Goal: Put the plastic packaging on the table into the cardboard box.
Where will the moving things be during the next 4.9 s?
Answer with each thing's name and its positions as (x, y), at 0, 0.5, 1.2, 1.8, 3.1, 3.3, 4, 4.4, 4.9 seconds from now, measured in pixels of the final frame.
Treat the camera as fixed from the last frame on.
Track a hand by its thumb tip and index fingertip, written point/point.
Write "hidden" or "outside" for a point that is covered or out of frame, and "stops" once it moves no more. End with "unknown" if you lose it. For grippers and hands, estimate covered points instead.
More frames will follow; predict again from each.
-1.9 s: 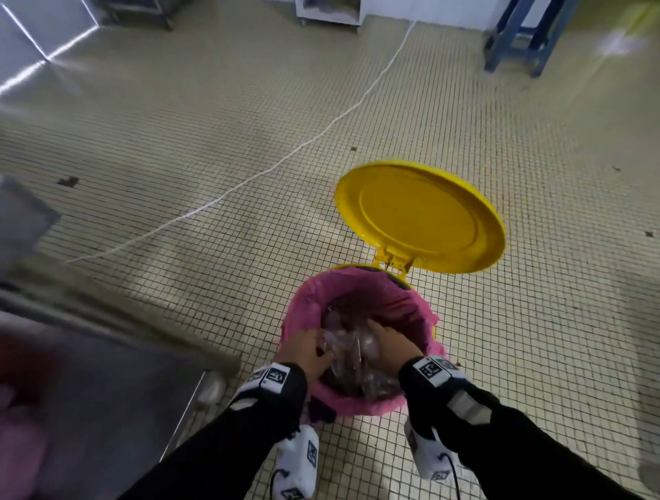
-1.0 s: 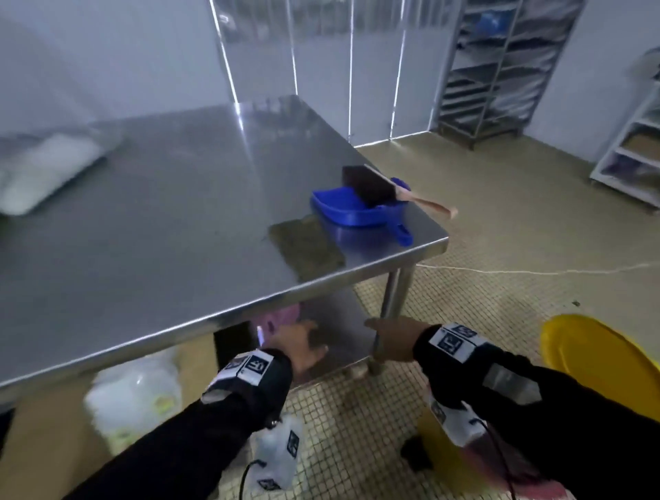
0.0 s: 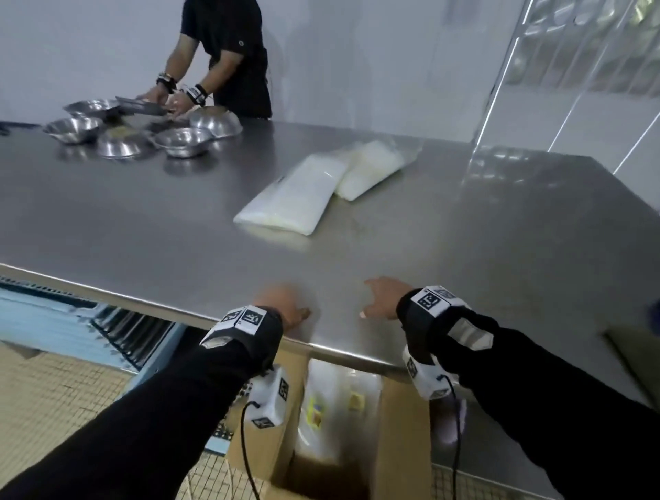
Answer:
plastic packaging pack with white and blue label: (296, 196) (296, 196) (296, 194) (285, 191) (250, 166) (253, 168) (254, 178) (251, 181) (255, 186)
left hand: (308, 306)/(294, 283) (280, 237)/(262, 222) (275, 201)/(256, 198) (268, 197)/(257, 202) (218, 140)/(227, 128) (225, 114)/(226, 107) (203, 92)/(175, 81) (222, 124)/(216, 113) (222, 133)/(217, 130)
right hand: (359, 309)/(366, 279) (305, 233)/(320, 215) (301, 190)/(317, 203) (291, 202)/(293, 199) (266, 143)/(276, 134) (276, 111)/(283, 102) (309, 96)/(301, 71) (281, 129)/(286, 123) (288, 137)/(300, 130)

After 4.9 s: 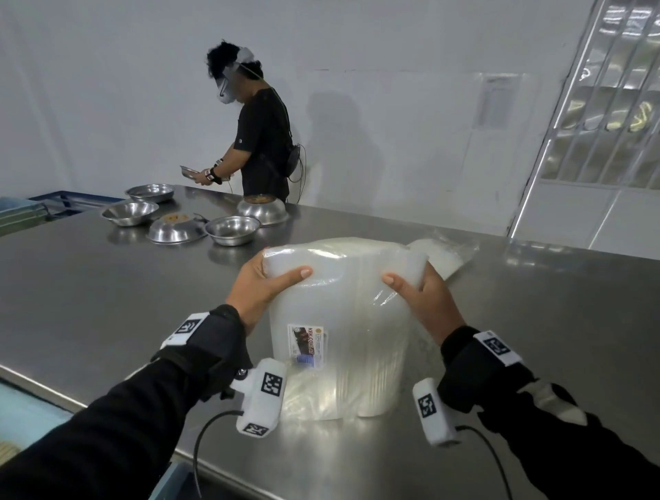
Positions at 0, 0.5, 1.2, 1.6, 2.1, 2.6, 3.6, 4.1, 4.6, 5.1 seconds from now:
plastic packaging pack with white and blue label: (340, 328) (341, 320) (342, 364) outside outside outside outside outside outside hidden
left hand: (314, 274)/(300, 258) (316, 328)/(304, 303) (316, 364)/(306, 334) outside outside outside outside outside outside (412, 336)/(402, 328)
right hand: (381, 273)/(391, 261) (369, 335)/(381, 312) (373, 364)/(385, 341) outside outside outside outside outside outside (448, 362)/(453, 348)

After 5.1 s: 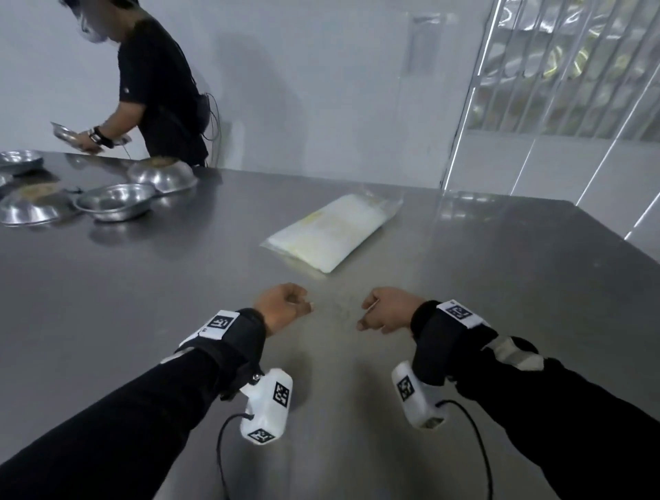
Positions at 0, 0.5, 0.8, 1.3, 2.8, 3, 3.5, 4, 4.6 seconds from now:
plastic packaging pack with yellow label: (332, 231) (335, 224) (332, 225) (327, 234) (153, 365) (158, 365) (174, 364) (181, 355) (182, 352)
left hand: (313, 303)/(305, 295) (318, 250)/(300, 229) (320, 255)/(305, 241) (293, 244)/(280, 237) (72, 232)/(84, 221) (59, 216)/(49, 219) (54, 211)/outside (64, 212)/(86, 192) (110, 271)/(100, 239)
right hand: (354, 326)/(361, 310) (347, 229)/(363, 237) (332, 225)/(339, 230) (333, 241)/(335, 223) (197, 228)/(222, 200) (235, 212)/(239, 213) (279, 184)/(306, 195) (237, 223)/(242, 200) (239, 266)/(269, 239)

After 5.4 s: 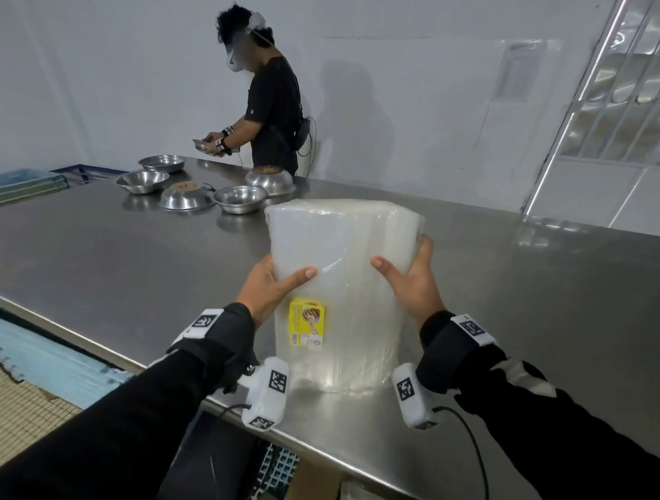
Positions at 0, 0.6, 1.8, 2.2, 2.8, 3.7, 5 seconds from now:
plastic packaging pack with yellow label: (342, 295) (337, 290) outside outside outside outside outside
cardboard box: (325, 482) (325, 482) (325, 482) (325, 482) (325, 482) outside outside
left hand: (311, 269)/(306, 251) (311, 296)/(297, 273) outside outside outside/(357, 495) outside outside
right hand: (373, 260)/(402, 233) (362, 301)/(375, 275) outside outside outside outside outside

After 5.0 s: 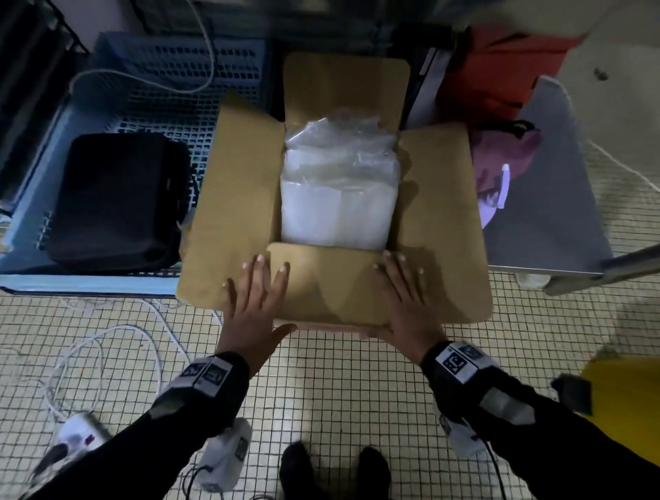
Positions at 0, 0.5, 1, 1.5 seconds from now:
cardboard box: (335, 232) (334, 219) (342, 153) (346, 149)
left hand: (300, 332)/(282, 267) (295, 301)/(276, 275) (310, 223)/(293, 187) (315, 214)/(306, 179)
right hand: (356, 331)/(374, 267) (362, 303)/(385, 267) (370, 229)/(387, 190) (374, 225)/(385, 179)

